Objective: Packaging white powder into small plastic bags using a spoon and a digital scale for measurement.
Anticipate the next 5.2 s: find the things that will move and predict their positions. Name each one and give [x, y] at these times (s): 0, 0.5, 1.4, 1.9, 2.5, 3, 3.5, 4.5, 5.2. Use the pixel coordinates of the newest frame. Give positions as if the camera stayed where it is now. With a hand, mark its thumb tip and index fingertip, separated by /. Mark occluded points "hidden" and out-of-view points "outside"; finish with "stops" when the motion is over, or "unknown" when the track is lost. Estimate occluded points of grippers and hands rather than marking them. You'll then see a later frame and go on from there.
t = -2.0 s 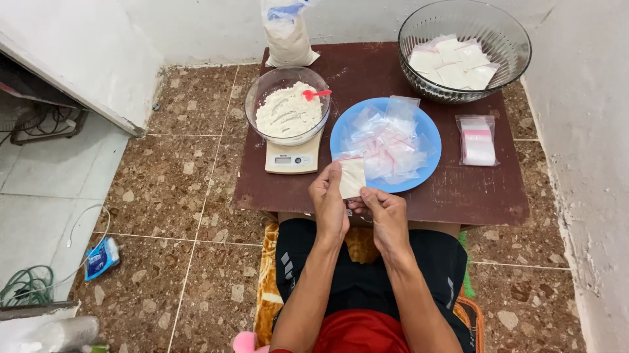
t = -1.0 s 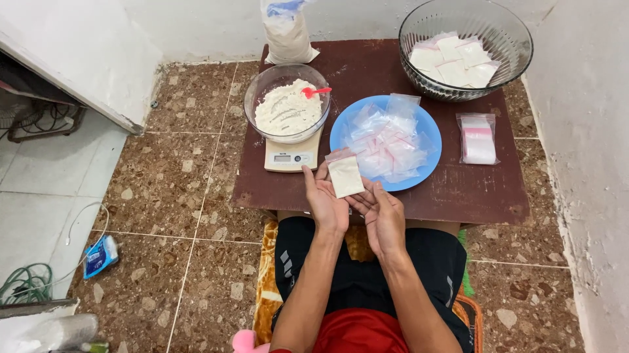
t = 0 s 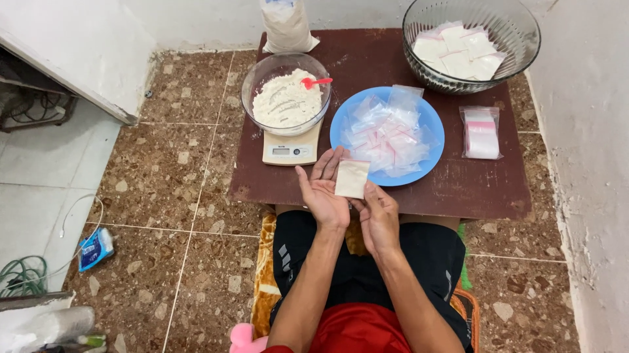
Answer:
small zip bag of white powder: [352, 177] [373, 160] [493, 31] [458, 17] [447, 34] stops
left hand: [295, 169]/[330, 150] [328, 144]/[354, 132] [328, 132]/[339, 119] [333, 130]/[340, 122] [336, 123]/[343, 116] [331, 137]/[339, 130] [336, 134]/[341, 121] [363, 108]/[366, 111] [363, 108]/[358, 103]
right hand: [367, 181]/[356, 172] [384, 158]/[376, 155] [495, 29]/[491, 26] [462, 14]/[459, 12] [465, 10]/[464, 6] [376, 127]/[368, 116] [367, 111]/[368, 110] [376, 120]/[372, 114] [374, 123]/[373, 123]

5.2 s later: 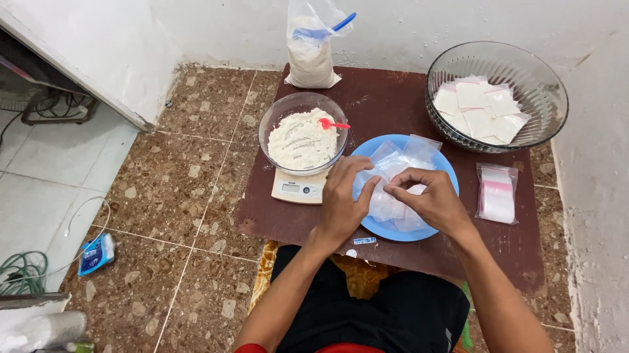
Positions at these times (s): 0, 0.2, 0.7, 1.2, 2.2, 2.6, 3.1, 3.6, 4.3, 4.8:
small clear zip bag: [383, 193] [384, 192] [378, 195] [381, 194] [382, 191] [384, 190] [381, 193] [384, 193] [382, 193] [372, 185]
left hand: [378, 177]/[373, 171] [384, 184]/[375, 180] [373, 181]/[374, 183] [374, 185]/[374, 189] [388, 194]/[381, 171] [388, 198]/[385, 172] [377, 183]/[373, 184] [381, 185]/[377, 185] [382, 193]/[379, 168] [375, 195]/[376, 169]
right hand: [388, 189]/[387, 189] [383, 187]/[385, 187] [377, 186]/[377, 185] [383, 184]/[384, 181] [385, 185]/[384, 180] [383, 184]/[383, 180] [385, 189]/[382, 184] [385, 191]/[381, 187] [384, 196]/[379, 192] [369, 188]/[368, 191]

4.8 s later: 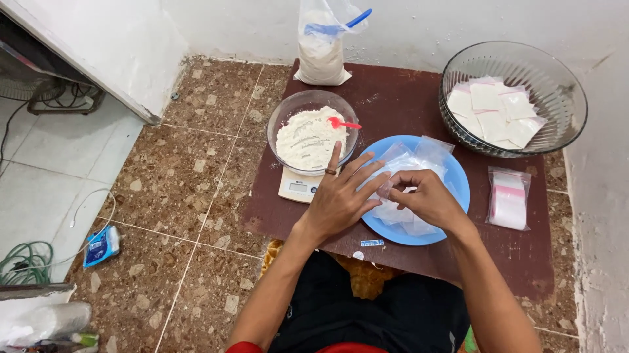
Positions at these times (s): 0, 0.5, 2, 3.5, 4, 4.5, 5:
small clear zip bag: [384, 189] [340, 157] [259, 105] [290, 119] [283, 120] [263, 116] [270, 120]
small red plastic spoon: [343, 124] [343, 124] [329, 106] [327, 109] [303, 110] [315, 144] [315, 132]
left hand: [388, 200]/[389, 174] [349, 167]/[341, 136] [273, 114]/[256, 93] [305, 128]/[288, 107] [300, 126]/[283, 106] [277, 122]/[258, 104] [283, 127]/[266, 107]
right hand: [380, 193]/[380, 195] [345, 162]/[347, 164] [342, 111]/[341, 114] [331, 112]/[330, 105] [312, 106]/[311, 111] [330, 139]/[331, 142] [319, 135]/[319, 128]

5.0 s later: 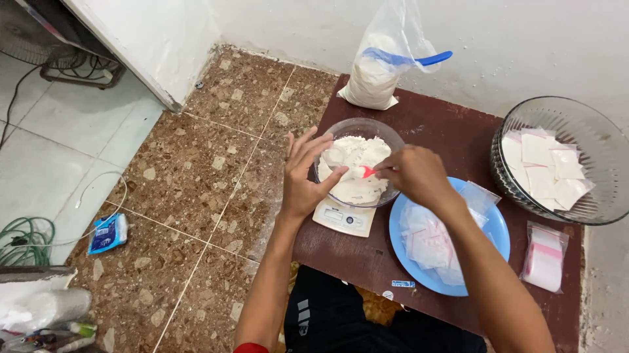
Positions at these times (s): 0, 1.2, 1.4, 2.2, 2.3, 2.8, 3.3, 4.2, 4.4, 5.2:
small clear zip bag: [335, 158] [350, 165] [352, 165] [339, 158] [339, 160] [349, 164] [399, 180] [527, 170] [539, 159] [543, 135]
small red plastic spoon: [372, 172] [389, 159] [382, 160] [378, 178] [371, 188] [365, 193] [385, 188] stops
left hand: [347, 168]/[333, 144] [363, 176]/[350, 152] [366, 177]/[353, 153] [354, 167]/[338, 146] [356, 169]/[339, 146] [364, 175]/[349, 151] [406, 189]/[399, 164] [516, 157]/[523, 158] [533, 144]/[538, 145] [545, 121]/[542, 120]
right hand: [379, 177]/[378, 169] [397, 163]/[395, 154] [393, 168]/[393, 159] [395, 178]/[395, 180] [387, 183]/[387, 185] [382, 186]/[380, 180] [411, 194]/[411, 184] [551, 175]/[552, 164] [562, 154]/[554, 154] [557, 133]/[552, 134]

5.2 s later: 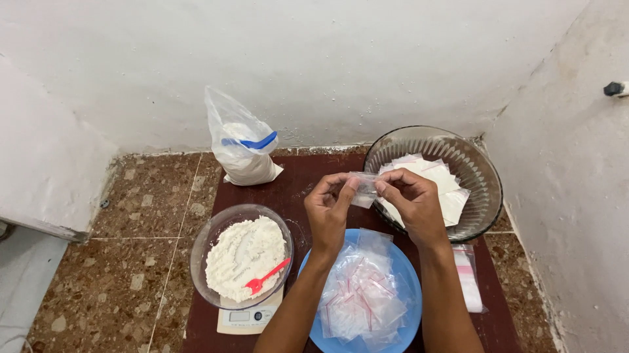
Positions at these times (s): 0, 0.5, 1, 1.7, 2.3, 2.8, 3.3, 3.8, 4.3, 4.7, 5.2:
small clear zip bag: [365, 189] [366, 185] [365, 189] [366, 192] [370, 193] [380, 182] [348, 163] [340, 166] [348, 161] [355, 164] [347, 173]
left hand: [356, 179]/[356, 177] [357, 180]/[359, 178] [362, 183]/[362, 181] [356, 184]/[359, 184] [361, 186]/[363, 184] [391, 201]/[385, 187] [364, 184]/[358, 171] [366, 182]/[359, 173] [355, 181]/[347, 168] [360, 186]/[353, 171] [357, 188]/[352, 180]
right hand: [377, 183]/[376, 184] [370, 181]/[371, 179] [370, 183]/[371, 183] [378, 183]/[374, 186] [383, 186]/[384, 187] [399, 169]/[399, 170] [364, 190]/[364, 185] [359, 187]/[357, 188] [367, 184]/[364, 187] [359, 185]/[355, 190] [354, 195]/[351, 202]

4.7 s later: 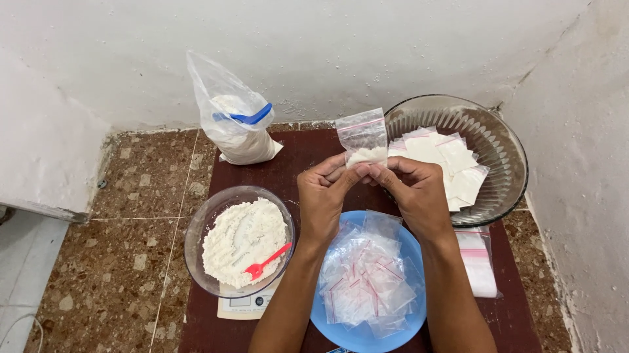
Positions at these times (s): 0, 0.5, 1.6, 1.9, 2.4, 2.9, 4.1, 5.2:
small clear zip bag: [364, 140] [354, 151] [358, 157] [348, 168] [343, 173] [347, 175] [360, 240] [356, 299]
left hand: [369, 166]/[361, 149] [366, 169]/[360, 159] [366, 173]/[358, 157] [369, 182]/[361, 173] [367, 177]/[358, 171] [349, 168]/[349, 168] [356, 240]/[360, 232] [373, 311]/[368, 296]
right hand: [367, 166]/[363, 171] [362, 178]/[358, 185] [354, 182]/[350, 188] [345, 187]/[345, 201] [341, 199]/[349, 211] [345, 200]/[352, 212] [344, 252]/[348, 260] [376, 339]/[359, 348]

